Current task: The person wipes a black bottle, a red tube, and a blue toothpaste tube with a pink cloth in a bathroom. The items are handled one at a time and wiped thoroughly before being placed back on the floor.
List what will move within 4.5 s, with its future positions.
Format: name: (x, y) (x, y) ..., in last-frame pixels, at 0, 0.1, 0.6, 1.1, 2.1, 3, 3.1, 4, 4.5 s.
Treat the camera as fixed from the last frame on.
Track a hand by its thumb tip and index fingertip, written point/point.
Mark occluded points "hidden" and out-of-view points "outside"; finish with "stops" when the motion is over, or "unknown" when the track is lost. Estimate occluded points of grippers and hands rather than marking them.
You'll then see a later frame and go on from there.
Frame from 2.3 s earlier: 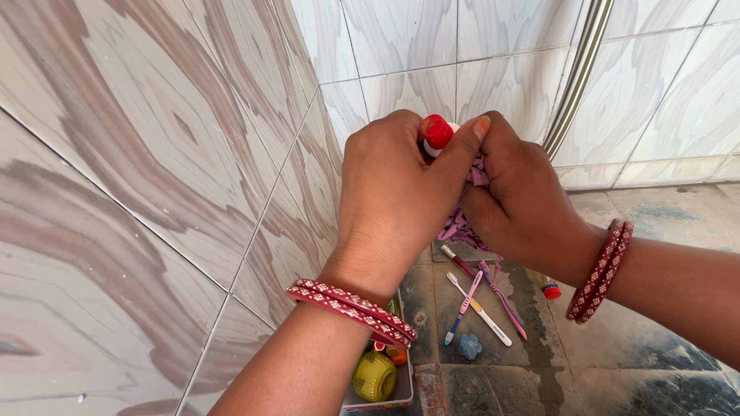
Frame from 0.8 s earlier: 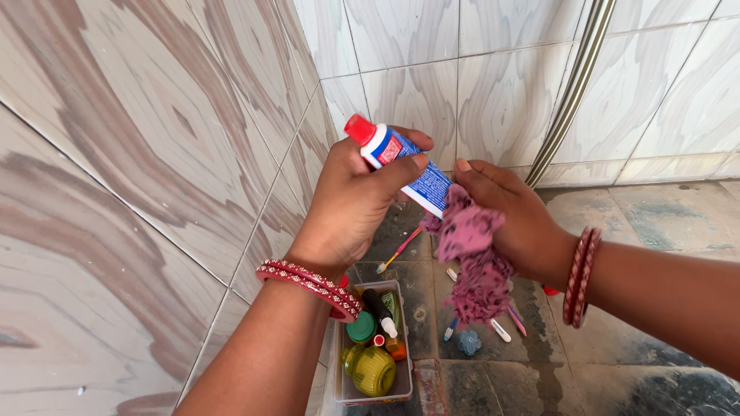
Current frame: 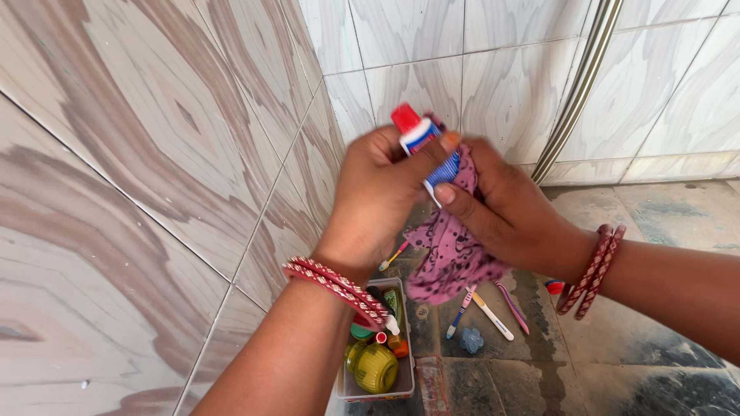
blue and red toothpaste tube: (435, 159) (426, 162) (441, 157) (420, 171) (383, 194) (421, 164) (409, 175) (438, 124) (404, 170)
pink patterned cloth: (453, 240) (456, 247) (474, 228) (456, 249) (415, 279) (436, 273) (424, 279) (471, 255) (419, 269)
left hand: (446, 135)/(449, 135) (432, 131)/(424, 118) (465, 134)/(460, 139) (422, 130)/(439, 146) (346, 118)/(366, 137) (406, 108)/(428, 128) (389, 101)/(411, 122) (452, 109)/(478, 124) (387, 75)/(411, 79)
right hand: (440, 190)/(433, 158) (443, 194)/(433, 200) (470, 135)/(444, 151) (435, 190)/(422, 195) (423, 255)/(399, 243) (425, 198)/(413, 193) (421, 220)/(414, 213) (465, 151)/(448, 139) (435, 236)/(430, 226)

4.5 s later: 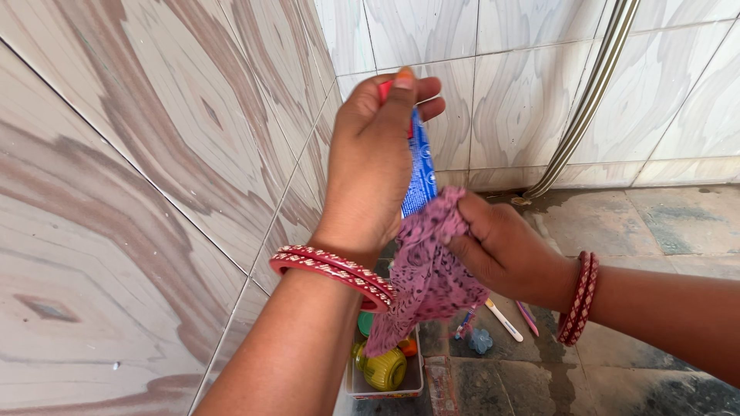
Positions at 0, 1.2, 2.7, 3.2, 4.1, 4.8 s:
blue and red toothpaste tube: (419, 168) (416, 131) (470, 114) (437, 142) (387, 184) (406, 210)
pink patterned cloth: (430, 266) (417, 248) (459, 239) (455, 240) (454, 182) (423, 236)
left hand: (405, 75)/(427, 80) (388, 43)/(410, 64) (511, 104)/(465, 98) (457, 84)/(431, 92) (360, 113)/(371, 122) (394, 136)/(400, 148)
right hand: (446, 234)/(442, 224) (433, 229)/(421, 197) (477, 130)/(471, 118) (460, 158)/(433, 149) (494, 157)/(456, 154) (456, 244)/(417, 224)

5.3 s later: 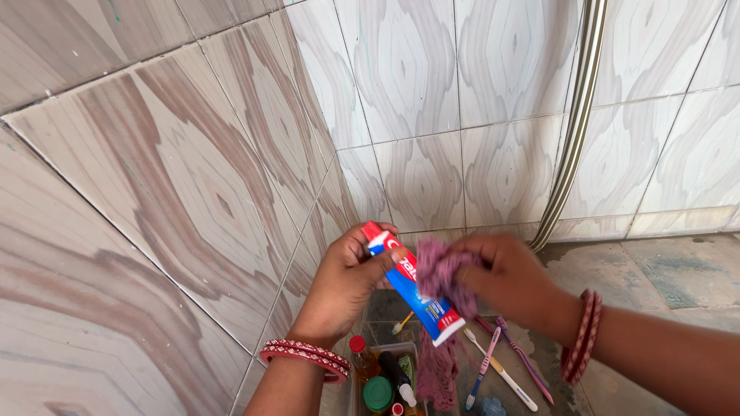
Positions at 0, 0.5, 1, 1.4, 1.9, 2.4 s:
blue and red toothpaste tube: (414, 285) (430, 289) (428, 293) (428, 298) (435, 313) (401, 292)
pink patterned cloth: (443, 287) (463, 247) (443, 263) (455, 289) (464, 254) (468, 305)
left hand: (397, 248)/(397, 238) (435, 273)/(443, 259) (425, 273)/(436, 238) (436, 275)/(425, 244) (427, 273)/(445, 228) (443, 280)/(448, 269)
right hand: (454, 277)/(441, 276) (446, 252)/(449, 213) (456, 267)/(420, 213) (459, 252)/(439, 231) (465, 247)/(431, 218) (467, 267)/(452, 249)

